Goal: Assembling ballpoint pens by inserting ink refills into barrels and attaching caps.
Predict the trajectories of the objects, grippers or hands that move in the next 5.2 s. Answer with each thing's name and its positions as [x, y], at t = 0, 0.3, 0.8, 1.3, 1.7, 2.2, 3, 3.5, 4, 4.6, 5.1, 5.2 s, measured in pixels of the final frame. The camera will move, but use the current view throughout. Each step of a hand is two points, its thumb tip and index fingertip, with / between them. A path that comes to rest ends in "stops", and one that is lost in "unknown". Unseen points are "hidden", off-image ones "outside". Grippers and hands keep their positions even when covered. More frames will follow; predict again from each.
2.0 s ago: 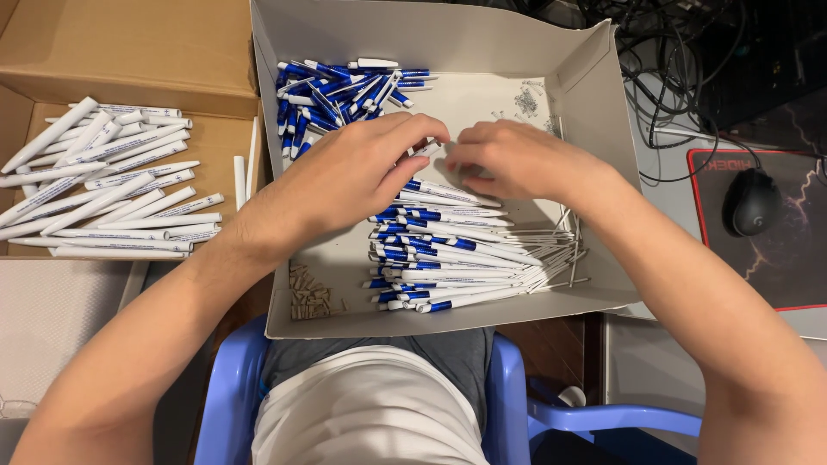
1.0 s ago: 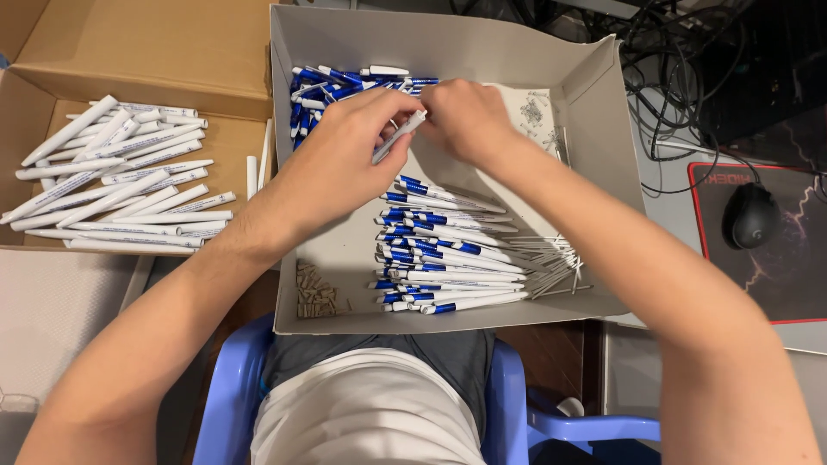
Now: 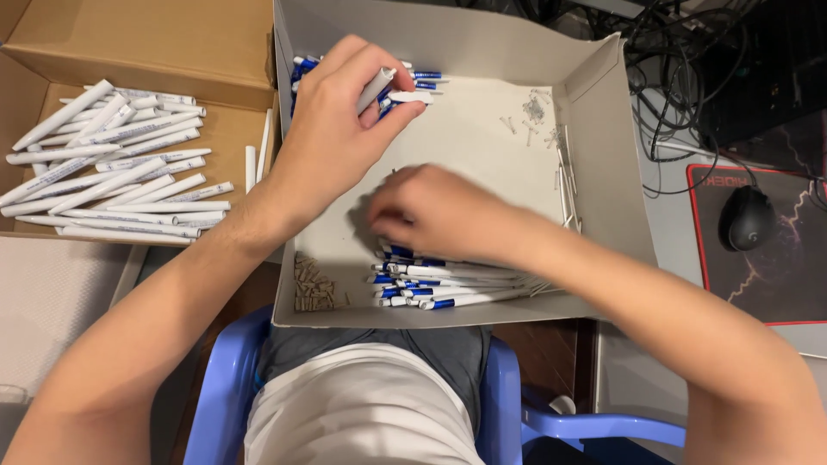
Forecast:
white pen barrel: [372, 92] [375, 108] [376, 112] [379, 110] [404, 137] [404, 138] [412, 151] [411, 149] [412, 149] [409, 148] [403, 143] [399, 139]
blue pen cap with white clip: [401, 99] [399, 104] [396, 111] [399, 114] [432, 136] [437, 145] [443, 163] [443, 161] [444, 160] [445, 150] [434, 164] [433, 161]
small beige plastic pen insert: hidden hidden hidden [469, 124] [479, 111] [473, 129] [457, 149] [454, 148] [454, 146] hidden hidden hidden
left hand: [416, 101]/[407, 95] [413, 107]/[411, 98] [415, 110]/[411, 100] [413, 117]/[413, 109] [437, 149]/[447, 136] [441, 162]/[442, 143] [446, 182]/[438, 165] [446, 180]/[435, 165] [445, 178]/[438, 162] [451, 163]/[445, 142] [443, 154]/[422, 149] [442, 148]/[422, 142]
right hand: [379, 220]/[374, 227] [315, 254]/[318, 250] [344, 246]/[349, 243] [480, 127]/[472, 117] [487, 117]/[484, 105] [479, 128]/[469, 126] [462, 143]/[461, 135] [454, 152]/[455, 143] [460, 143]/[458, 135] [481, 130]/[481, 127] [485, 132]/[476, 128] [480, 130]/[466, 124]

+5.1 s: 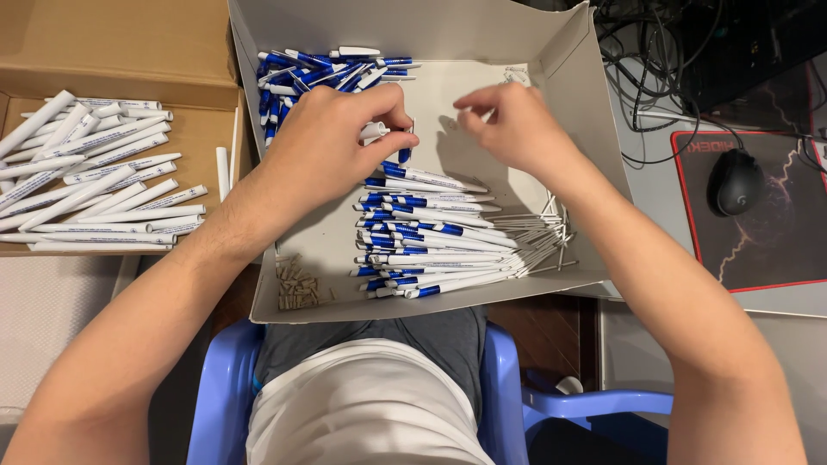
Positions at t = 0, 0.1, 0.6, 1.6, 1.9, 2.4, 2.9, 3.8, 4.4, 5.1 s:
white pen barrel: [372, 130] [368, 127] [370, 125] [381, 104] [399, 126] [398, 133] [395, 141] [398, 143] [399, 139] [402, 127]
blue pen cap with white clip: [406, 150] [404, 146] [413, 145] [445, 91] [451, 104] [441, 123] [443, 128] [456, 123] [458, 124] [467, 115]
left hand: [414, 138]/[392, 135] [412, 133]/[391, 128] [416, 131]/[393, 136] [406, 133]/[405, 101] [405, 136]/[423, 103] [411, 143]/[428, 108] [417, 152]/[429, 132] [412, 147]/[428, 133] [418, 146]/[409, 138] [396, 137]/[425, 125]
right hand: [459, 114]/[451, 111] [451, 111]/[438, 107] [414, 157]/[415, 137] [447, 108]/[445, 96] [459, 113]/[454, 105] [450, 130]/[442, 120] [447, 134]/[436, 122] [449, 131]/[440, 102] [454, 131]/[448, 116] [459, 132]/[452, 104]

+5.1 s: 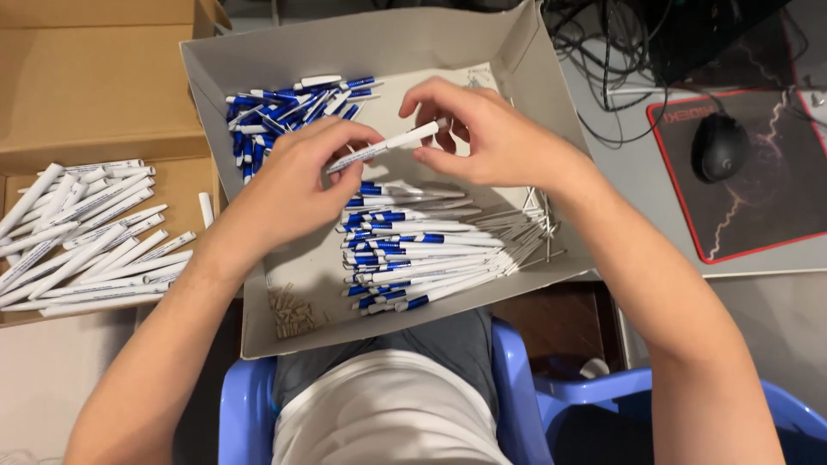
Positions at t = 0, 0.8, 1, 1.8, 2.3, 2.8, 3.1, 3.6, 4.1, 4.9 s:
white pen barrel: [362, 155] [362, 152] [358, 160] [371, 187] [376, 192] [375, 194] [367, 199] [399, 200] [433, 217] [479, 240]
blue pen cap with white clip: [421, 133] [421, 132] [421, 135] [424, 173] [427, 177] [428, 177] [420, 179] [424, 163] [424, 190] [425, 234]
left hand: [357, 165]/[384, 149] [355, 157]/[371, 143] [352, 165]/[367, 150] [359, 187]/[378, 175] [360, 191]/[381, 178] [360, 193]/[380, 183] [362, 201]/[378, 189] [379, 219]/[391, 208] [306, 198]/[317, 195] [299, 203]/[303, 213]
right hand: [417, 150]/[405, 125] [420, 144]/[407, 118] [432, 139]/[422, 127] [424, 174]/[424, 171] [425, 174]/[429, 172] [428, 173]/[429, 173] [426, 165]/[427, 180] [424, 155]/[408, 144] [402, 242]/[393, 223] [463, 154]/[459, 156]

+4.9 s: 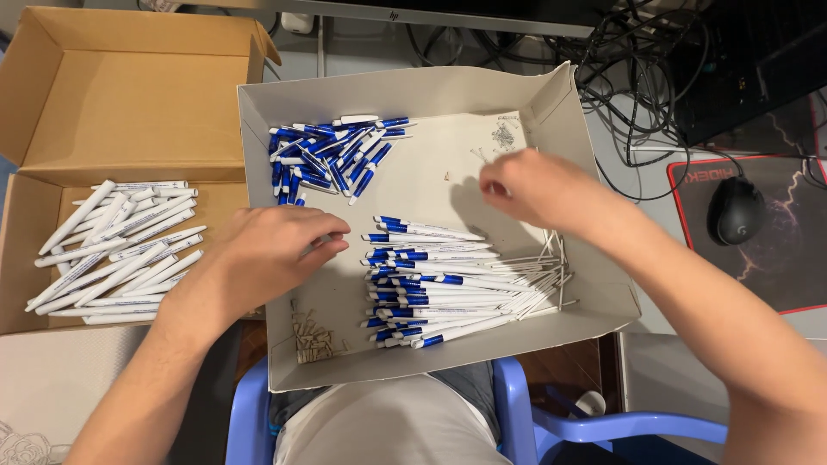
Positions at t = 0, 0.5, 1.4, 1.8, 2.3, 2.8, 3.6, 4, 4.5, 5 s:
thin white ink refill: hidden hidden hidden hidden hidden [512, 194] [466, 217] [451, 225] [430, 236] [451, 212]
small metal spring: hidden hidden [438, 229] [394, 217] [387, 219] [392, 219] [399, 223] [406, 227] [416, 236] [433, 206]
left hand: [335, 240]/[337, 248] [334, 254]/[319, 268] [421, 236]/[439, 231] [380, 216]/[397, 218] [371, 224]/[387, 222] [374, 225]/[385, 223] [380, 224]/[393, 227] [388, 232]/[399, 234] [404, 236]/[399, 252] [384, 203]/[381, 173]
right hand: [489, 200]/[485, 200] [487, 228]/[488, 229] [441, 238]/[445, 225] [522, 247]/[519, 247] [531, 259]/[529, 251] [497, 213]/[495, 205] [458, 228]/[457, 222] [447, 235]/[446, 230] [441, 235]/[432, 242] [460, 216]/[446, 224]

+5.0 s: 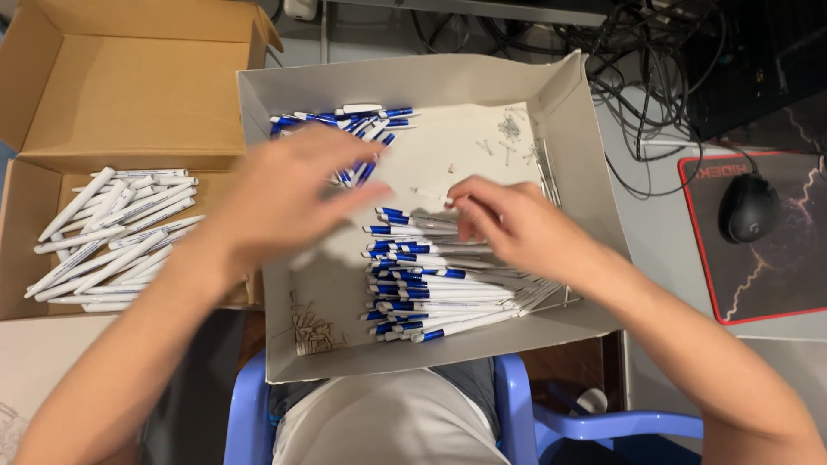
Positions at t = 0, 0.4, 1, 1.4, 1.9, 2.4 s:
thin white ink refill: [452, 201] [484, 182] [489, 179] [483, 192] stops
small metal spring: [435, 195] [450, 168] [461, 165] [453, 181] stops
left hand: [383, 190]/[381, 160] [334, 179]/[337, 168] [275, 175]/[279, 185] [267, 181]/[284, 198] [221, 147]/[209, 154] [207, 244]/[200, 249]
right hand: [462, 205]/[447, 214] [481, 183]/[479, 193] [490, 182]/[489, 191] [485, 193]/[481, 203] stops

